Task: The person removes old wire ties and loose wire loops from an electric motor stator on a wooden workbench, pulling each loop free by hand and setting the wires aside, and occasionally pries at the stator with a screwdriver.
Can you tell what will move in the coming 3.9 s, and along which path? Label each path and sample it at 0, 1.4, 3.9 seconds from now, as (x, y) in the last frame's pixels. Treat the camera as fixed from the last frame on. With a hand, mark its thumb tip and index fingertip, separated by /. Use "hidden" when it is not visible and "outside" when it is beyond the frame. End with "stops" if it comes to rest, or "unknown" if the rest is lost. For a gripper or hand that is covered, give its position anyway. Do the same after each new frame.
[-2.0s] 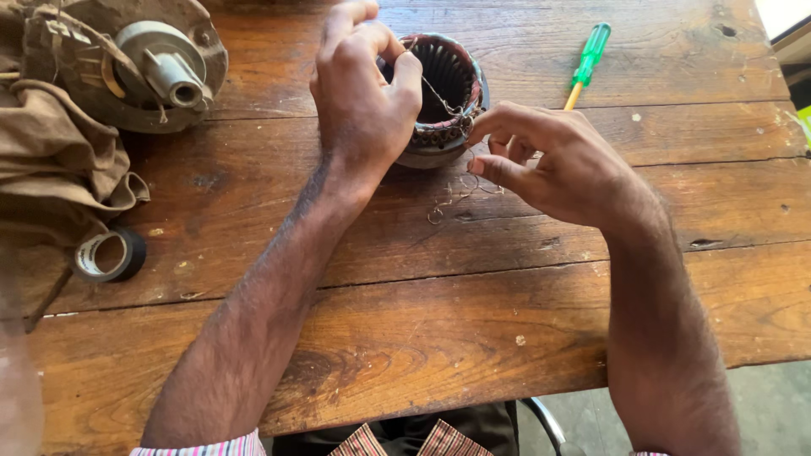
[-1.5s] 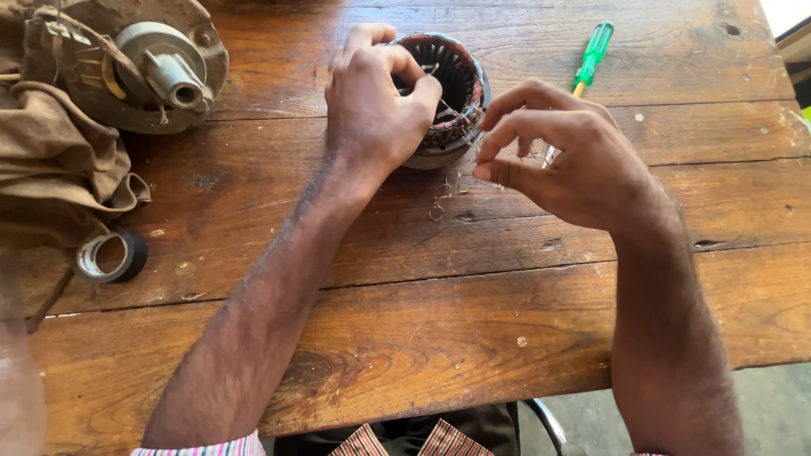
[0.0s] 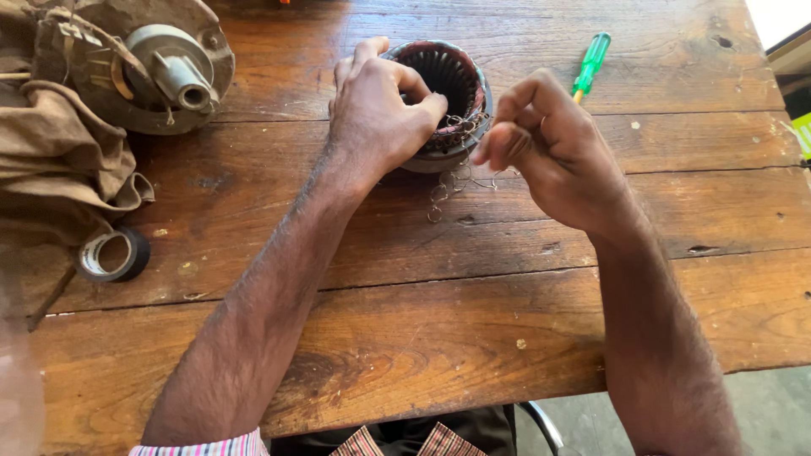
round motor stator with copper windings: (438, 104) (439, 88) (432, 129)
thin tangled tie wire: (454, 177) (527, 194) (528, 256)
left hand: (433, 110)/(427, 110) (422, 47)/(412, 99) (517, 270)/(532, 255)
right hand: (494, 128)/(504, 124) (535, 190)/(543, 197) unknown

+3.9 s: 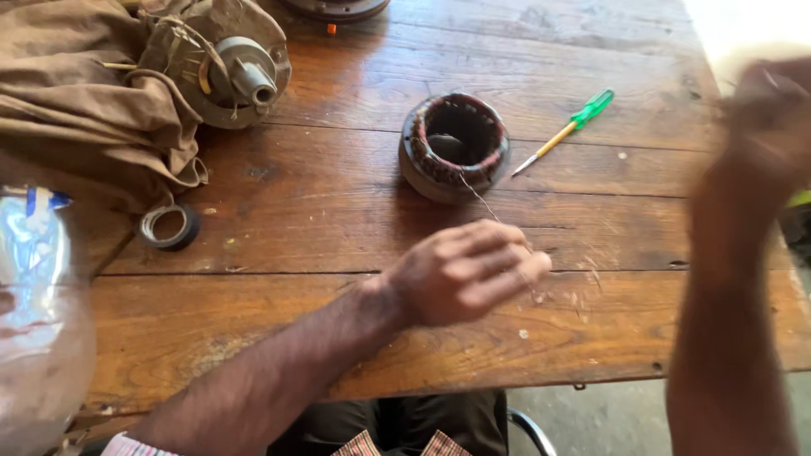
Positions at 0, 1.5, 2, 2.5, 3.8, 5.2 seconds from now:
thin tangled tie wire: (532, 260) (498, 161) (505, 156) (506, 154) (499, 159) (469, 187)
left hand: (522, 273)/(536, 258) (457, 191)/(451, 186) (449, 186)/(449, 184) (445, 184)/(442, 180) (439, 181)/(439, 173) (452, 218)/(448, 223)

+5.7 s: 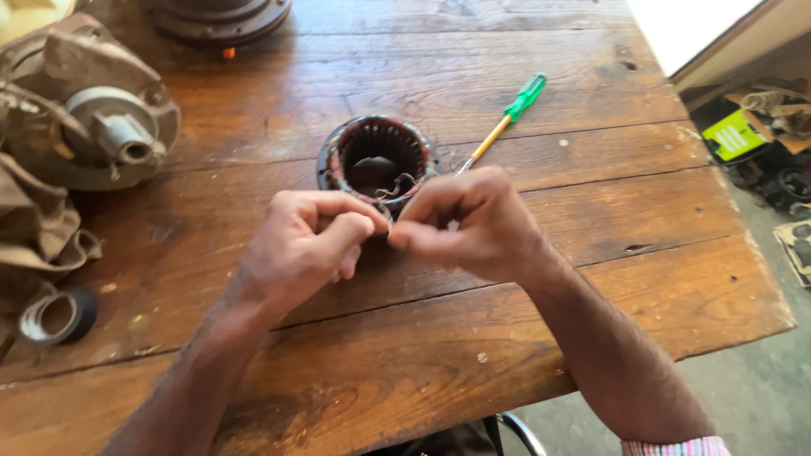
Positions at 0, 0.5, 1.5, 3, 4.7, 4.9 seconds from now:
thin tangled tie wire: (393, 203) (401, 184) (401, 255) (315, 288) (383, 237) (423, 312)
left hand: (371, 222)/(386, 231) (378, 233)/(380, 249) (431, 390)/(438, 399) outside outside (395, 290)/(431, 256)
right hand: (395, 234)/(398, 236) (393, 212)/(393, 235) (428, 313)/(423, 311) (434, 289)/(397, 259) (488, 375)/(482, 374) (500, 383)/(493, 383)

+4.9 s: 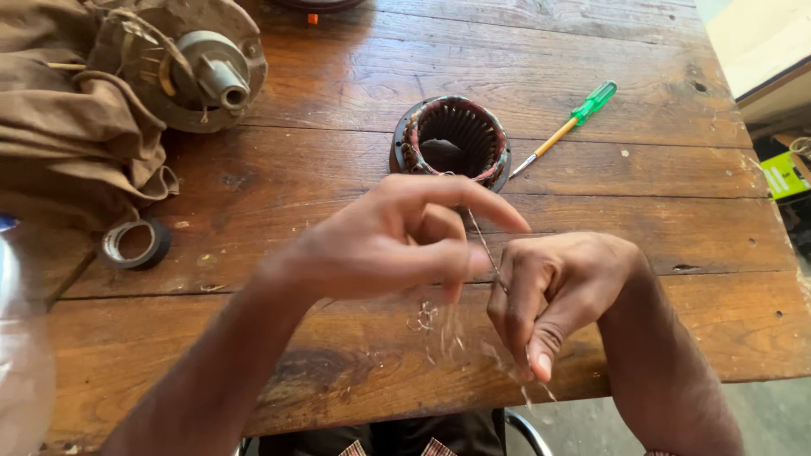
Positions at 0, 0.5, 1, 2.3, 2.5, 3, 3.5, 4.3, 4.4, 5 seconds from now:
thin tangled tie wire: (475, 298) (521, 187) (482, 248) (573, 158) (573, 158) (475, 215) (472, 216) (466, 212) stops
left hand: (458, 270)/(494, 244) (472, 216)/(474, 197) (462, 205)/(462, 159) (432, 180)/(433, 164) (433, 179)/(433, 162) (453, 195)/(446, 174) (449, 202)/(444, 177) (448, 190)/(447, 180) stops
right hand: (553, 374)/(539, 375) (607, 144)/(580, 175) (489, 231)/(503, 242) (455, 188)/(452, 174) (456, 181)/(453, 174) (474, 161)/(473, 154) (476, 169)/(475, 158) (479, 169)/(477, 151) (478, 168)/(476, 150) (466, 176)/(467, 160)

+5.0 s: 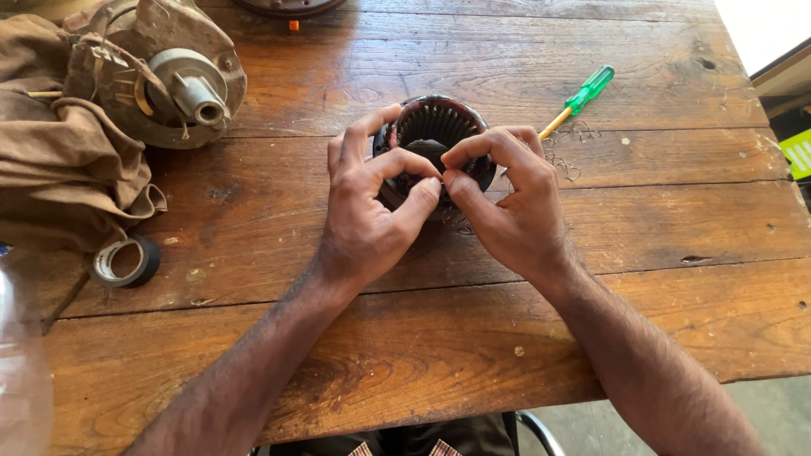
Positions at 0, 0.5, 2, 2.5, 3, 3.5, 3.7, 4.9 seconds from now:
round motor stator with copper windings: (432, 147) (432, 147) (451, 151) (434, 149) (435, 148) (436, 133) (436, 130) (439, 142)
thin tangled tie wire: (451, 209) (450, 209) (452, 201) (439, 206) (439, 191) (483, 206) (485, 193) (463, 199)
left hand: (432, 186)/(433, 175) (428, 189)/(424, 173) (428, 178)/(411, 179) (429, 183)/(428, 180) (433, 176)/(437, 174) (450, 176)/(436, 165) (454, 176)/(441, 154) (457, 192)/(453, 175)
right hand: (453, 175)/(453, 159) (452, 175)/(451, 159) (454, 160)/(457, 138) (441, 188)/(453, 176) (442, 190)/(448, 175) (466, 166)/(464, 155) (474, 157)/(474, 145) (454, 176)/(469, 167)

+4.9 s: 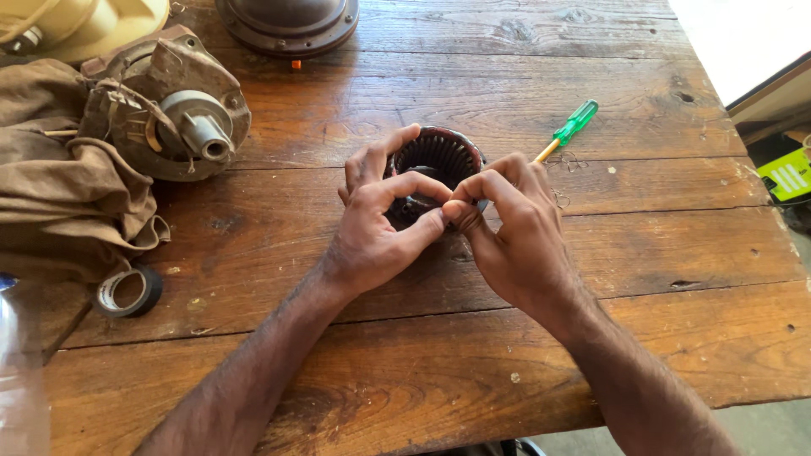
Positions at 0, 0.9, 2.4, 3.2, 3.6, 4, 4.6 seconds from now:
thin tangled tie wire: (456, 228) (470, 242) (480, 248) (508, 217) (406, 221) (453, 236) (480, 247)
left hand: (451, 221)/(447, 205) (456, 210)/(445, 201) (508, 297)/(465, 335) (523, 293)/(490, 300) (293, 132)/(363, 152) (509, 317)/(538, 316) (484, 293)/(491, 273)
right hand: (448, 206)/(462, 198) (464, 209)/(465, 211) (564, 187)/(504, 166) (656, 222)/(612, 233) (428, 268)/(420, 260) (604, 165)/(548, 120) (498, 389)/(478, 322)

